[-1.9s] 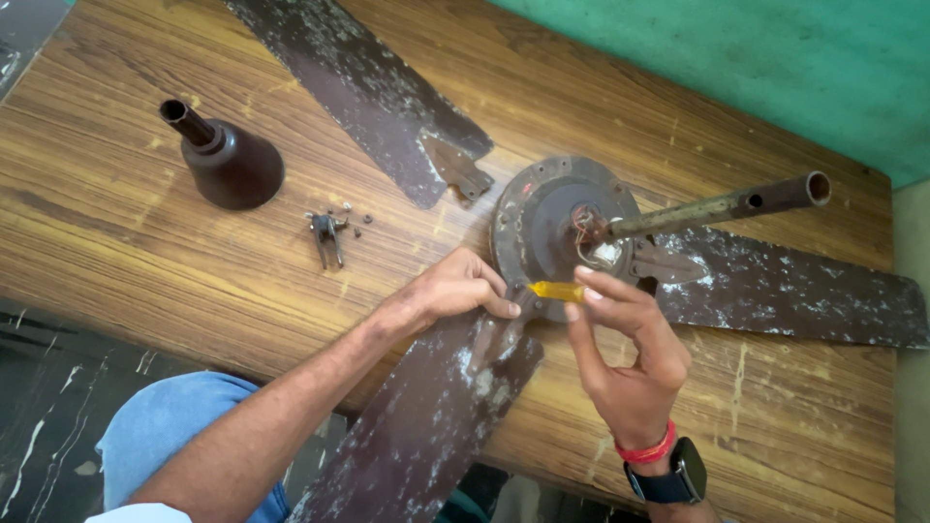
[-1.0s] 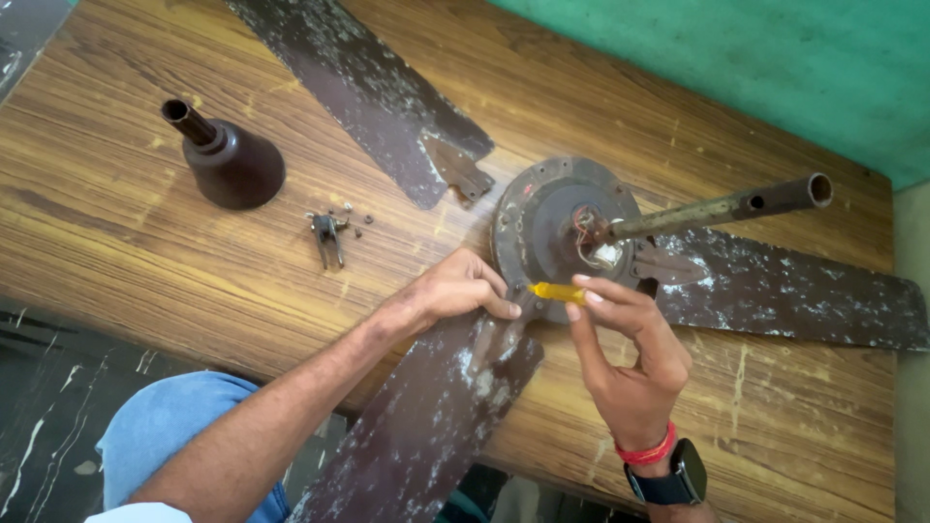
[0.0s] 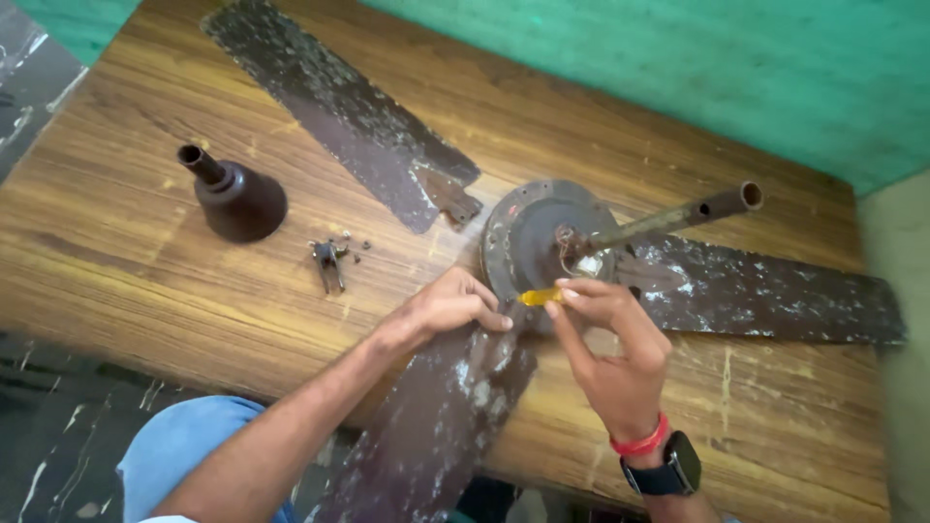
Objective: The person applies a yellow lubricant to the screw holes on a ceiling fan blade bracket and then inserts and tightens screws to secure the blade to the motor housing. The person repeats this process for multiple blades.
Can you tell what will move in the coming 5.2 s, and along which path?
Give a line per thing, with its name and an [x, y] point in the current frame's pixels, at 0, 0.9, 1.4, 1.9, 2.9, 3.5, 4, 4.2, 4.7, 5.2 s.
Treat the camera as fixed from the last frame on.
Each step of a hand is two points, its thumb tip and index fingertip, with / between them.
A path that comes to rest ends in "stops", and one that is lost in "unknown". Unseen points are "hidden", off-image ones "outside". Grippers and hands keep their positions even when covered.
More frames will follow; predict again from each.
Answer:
right hand: [554, 306]/[567, 295] [540, 299]/[555, 285] [547, 300]/[561, 272] [554, 303]/[561, 288] [560, 307]/[568, 292] [560, 313]/[568, 307] stops

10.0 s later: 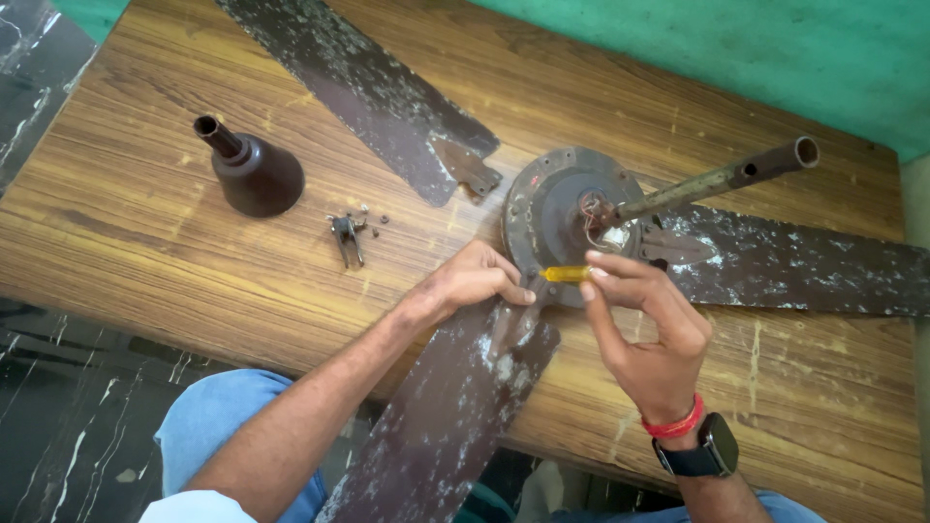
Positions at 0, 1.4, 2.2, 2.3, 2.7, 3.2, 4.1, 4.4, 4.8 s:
yellow screwdriver: [565, 273] [566, 271] [571, 280] [573, 282] [574, 295] [572, 300] [568, 305] [573, 303] [571, 295]

